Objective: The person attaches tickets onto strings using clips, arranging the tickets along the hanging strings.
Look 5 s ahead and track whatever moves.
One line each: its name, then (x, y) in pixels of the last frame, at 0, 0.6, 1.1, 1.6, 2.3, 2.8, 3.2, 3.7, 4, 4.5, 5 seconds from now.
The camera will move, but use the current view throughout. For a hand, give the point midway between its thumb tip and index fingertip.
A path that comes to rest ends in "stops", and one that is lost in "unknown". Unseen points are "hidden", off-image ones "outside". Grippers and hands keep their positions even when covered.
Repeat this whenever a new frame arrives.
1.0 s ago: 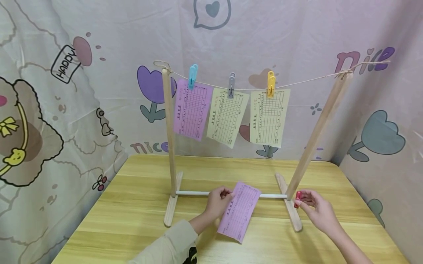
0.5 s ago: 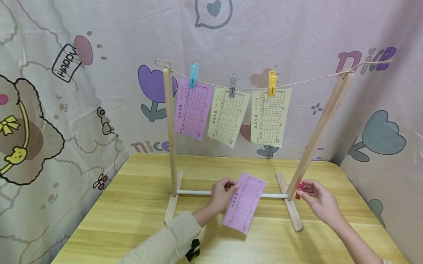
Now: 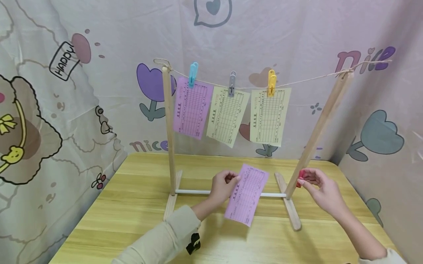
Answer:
purple paper ticket: (247, 195) (252, 184) (258, 176) (265, 172) (272, 163) (273, 157) (279, 152) (288, 145) (292, 140) (299, 131) (301, 129)
red clothespin: (301, 178) (307, 167) (313, 160) (317, 154) (324, 137) (326, 133) (330, 123) (330, 105) (334, 95) (338, 72) (327, 64)
left hand: (235, 179) (240, 168) (246, 160) (252, 156) (259, 146) (260, 140) (265, 134) (272, 127) (276, 123) (281, 115) (283, 113)
right hand: (299, 178) (305, 167) (311, 161) (317, 154) (325, 137) (327, 132) (331, 121) (333, 100) (336, 90) (341, 66) (327, 56)

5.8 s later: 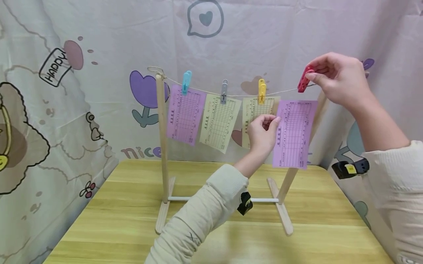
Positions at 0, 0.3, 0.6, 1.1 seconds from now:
red clothespin: (305, 79) (307, 83) (308, 85) (305, 89)

